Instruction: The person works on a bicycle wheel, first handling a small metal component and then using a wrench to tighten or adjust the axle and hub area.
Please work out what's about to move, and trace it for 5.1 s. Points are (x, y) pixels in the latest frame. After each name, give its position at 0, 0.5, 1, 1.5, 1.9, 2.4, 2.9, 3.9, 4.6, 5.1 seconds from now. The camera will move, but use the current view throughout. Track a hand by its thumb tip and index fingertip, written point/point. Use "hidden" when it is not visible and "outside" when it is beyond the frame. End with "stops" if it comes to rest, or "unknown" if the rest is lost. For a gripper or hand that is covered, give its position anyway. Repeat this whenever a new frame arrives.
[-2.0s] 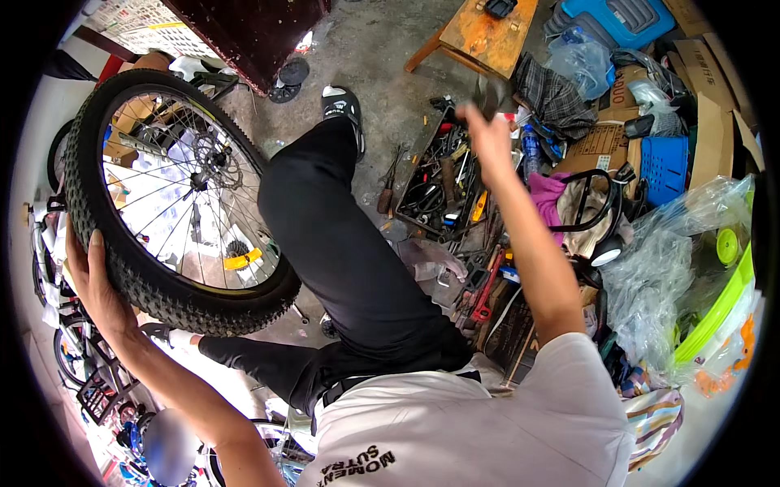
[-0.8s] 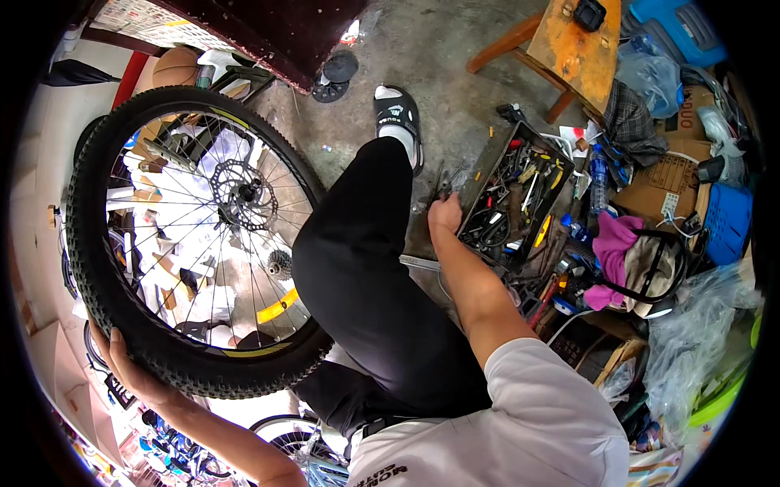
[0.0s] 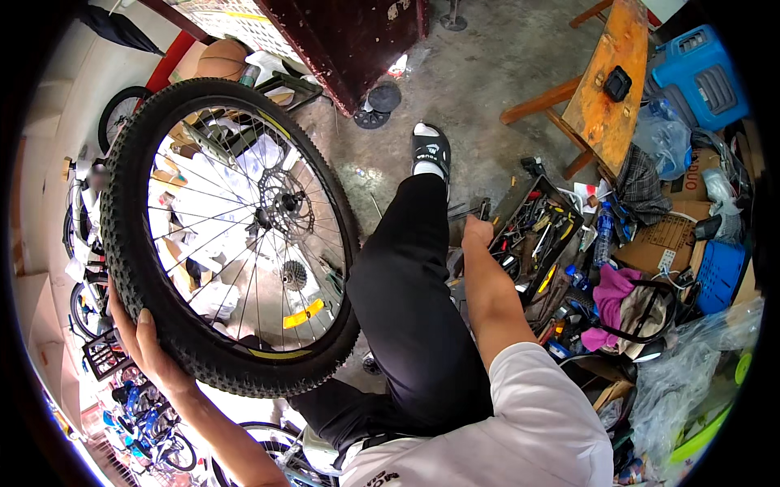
bicycle wheel with knobby tire: (238, 234) (228, 236) (192, 305) (182, 329) (200, 339) (207, 338) (271, 408) (258, 399) (260, 398) (194, 326)
dark open-end wrench: (463, 212) (459, 215) (497, 123) (202, 348) (169, 311) (180, 297) (207, 337) (188, 331) (190, 325) (192, 318)
large adjustable wrench: (483, 217) (476, 215) (520, 95) (222, 383) (393, 256) (383, 245) (383, 221) (354, 206) (354, 208) (338, 210)
left hand: (139, 313)/(112, 275) (132, 334)/(112, 297) (199, 338)/(136, 306) (270, 373)/(231, 362) (220, 344)/(196, 332) (233, 340)/(211, 332) (213, 338)/(188, 331) (206, 338)/(185, 323) (216, 334)/(195, 320) (235, 358)/(222, 354)
right hand: (468, 213)/(477, 227) (463, 216)/(471, 227) (501, 88)/(508, 94) (189, 374)/(209, 365) (352, 230)/(368, 241) (337, 224)/(352, 233) (342, 206)/(356, 211) (338, 205)/(351, 198) (332, 208)/(341, 217) (332, 218)/(345, 211)

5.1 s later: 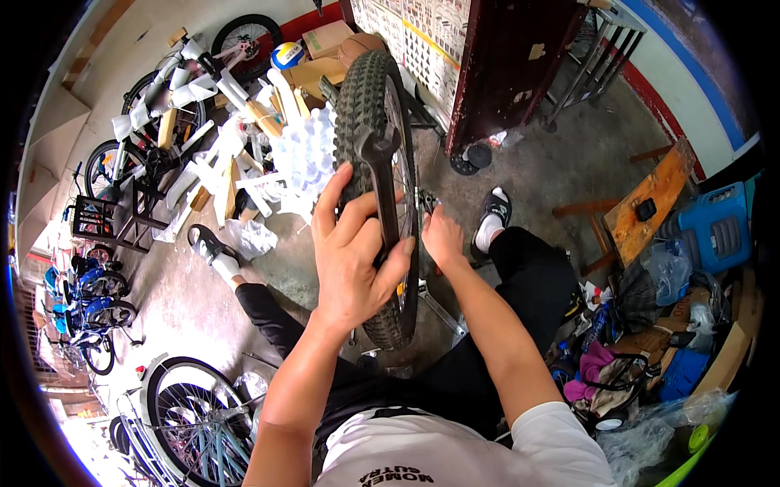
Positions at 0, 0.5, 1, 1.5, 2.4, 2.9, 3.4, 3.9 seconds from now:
bicycle wheel with knobby tire: (380, 201) (412, 189) (477, 196) (501, 203) (509, 199) stops
dark open-end wrench: (385, 195) (353, 173) (391, 239) (413, 231) (401, 222) (416, 183) (424, 184) (426, 191)
large adjustable wrench: (433, 213) (455, 214) (475, 216) (488, 223) (490, 220) stops
left hand: (396, 242)/(388, 234) (371, 243)/(385, 219) (394, 248)/(388, 254) (415, 237)/(409, 237) (397, 223)/(398, 229) (408, 184)/(408, 183) (418, 186)/(418, 182) (426, 198)/(422, 189)
right hand: (427, 216)/(436, 217) (439, 215)/(447, 213) (473, 219)/(475, 211) (486, 211)/(481, 214) (482, 220)/(483, 223) (483, 226)/(484, 223) (483, 227)/(484, 227) (482, 221)/(481, 221)

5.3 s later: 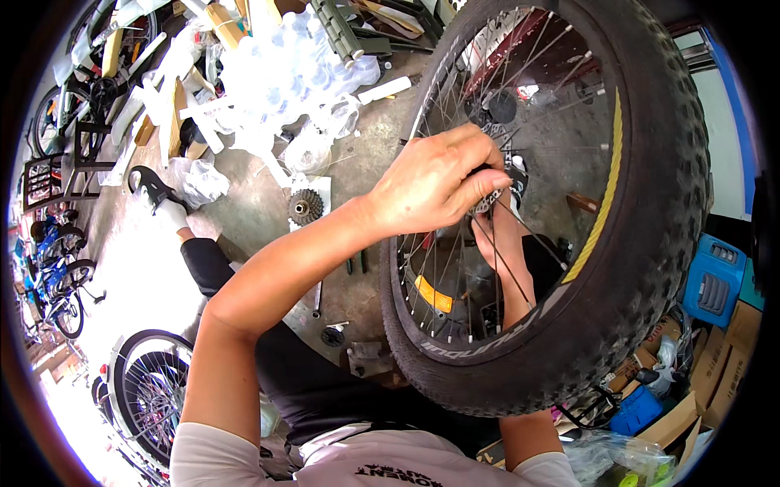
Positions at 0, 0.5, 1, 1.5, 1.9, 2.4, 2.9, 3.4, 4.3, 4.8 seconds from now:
bicycle wheel with knobby tire: (536, 201) (538, 188) (544, 191) (549, 201) (536, 203) (525, 191) (522, 189) (517, 193) (499, 186) (493, 194)
dark open-end wrench: hidden (463, 178) (485, 136) (492, 138) (480, 153) (417, 128) (423, 200) (423, 204) (415, 204) (428, 199)
left hand: (503, 179)/(490, 170) (471, 193)/(471, 179) (503, 154)/(498, 137) (502, 159)/(496, 140) (489, 171)/(487, 155) (421, 104)/(416, 114) (422, 240)/(413, 205) (418, 246)/(413, 208) (416, 249)/(408, 207) (441, 243)/(432, 208)
right hand: (480, 204)/(484, 197) (476, 192)/(496, 199) (484, 190)/(490, 180) (489, 194)/(491, 186) (483, 191)/(487, 182) (475, 189)/(486, 187) (478, 186)/(493, 180) (470, 193)/(482, 191) (459, 190)/(465, 184) (458, 190)/(463, 187)

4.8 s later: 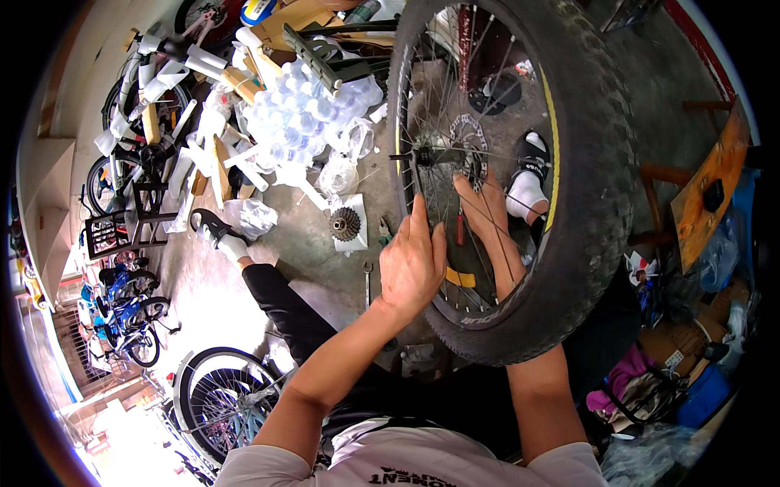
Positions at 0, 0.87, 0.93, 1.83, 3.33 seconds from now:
dark open-end wrench: (417, 189) (410, 200) (403, 198) (400, 195) (397, 194)
left hand: (439, 226)/(423, 196) (400, 214)/(394, 202) (405, 226)/(387, 208) (408, 217)/(395, 196) (407, 217)/(400, 202)

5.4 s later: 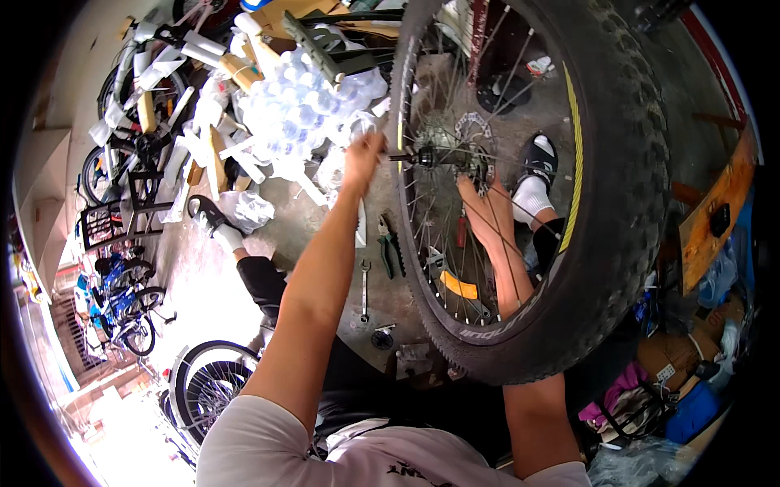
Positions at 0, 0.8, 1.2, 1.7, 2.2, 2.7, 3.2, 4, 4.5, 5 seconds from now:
bicycle wheel with knobby tire: (512, 177) (499, 175) (503, 177) (498, 176) (500, 165) (505, 170) (498, 164) (502, 161) (492, 166) (493, 168)
dark open-end wrench: (392, 152) (415, 185) (434, 144) (387, 134) (403, 189) (396, 155) (390, 123) (423, 176) (391, 117) (398, 200)
left hand: (379, 133)/(384, 145) (435, 207)/(433, 199) (445, 144)/(430, 142) (393, 98)/(392, 109) (400, 214)/(396, 205) (436, 119)/(433, 94) (390, 97)/(390, 96) (440, 200)/(421, 162) (391, 77)/(388, 69) (407, 227)/(399, 229)

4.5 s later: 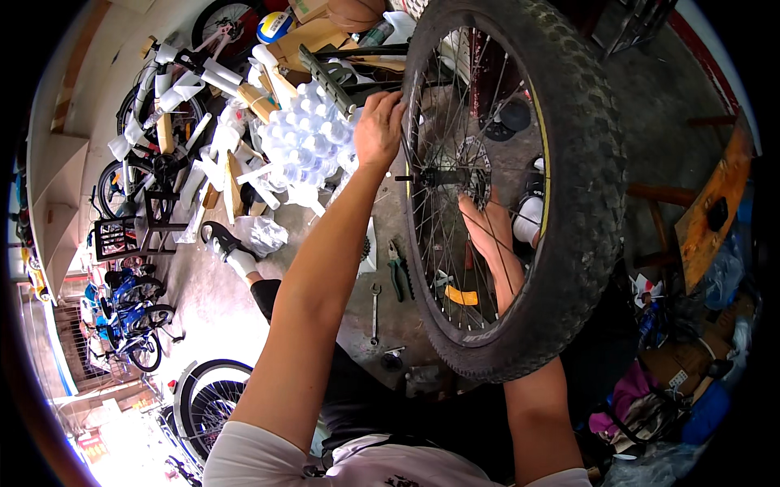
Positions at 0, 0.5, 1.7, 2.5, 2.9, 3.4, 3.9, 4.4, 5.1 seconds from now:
dark open-end wrench: (406, 144) (412, 223) (410, 202) (413, 136) (412, 175) (427, 203) (407, 141) (411, 214) (408, 137)
left hand: (406, 107)/(403, 100) (421, 248)/(413, 250) (403, 201)/(409, 208) (427, 92)/(420, 87) (404, 174)/(406, 182) (436, 238)/(425, 202) (409, 102)/(405, 98) (406, 241)/(405, 236) (413, 92)/(409, 87)

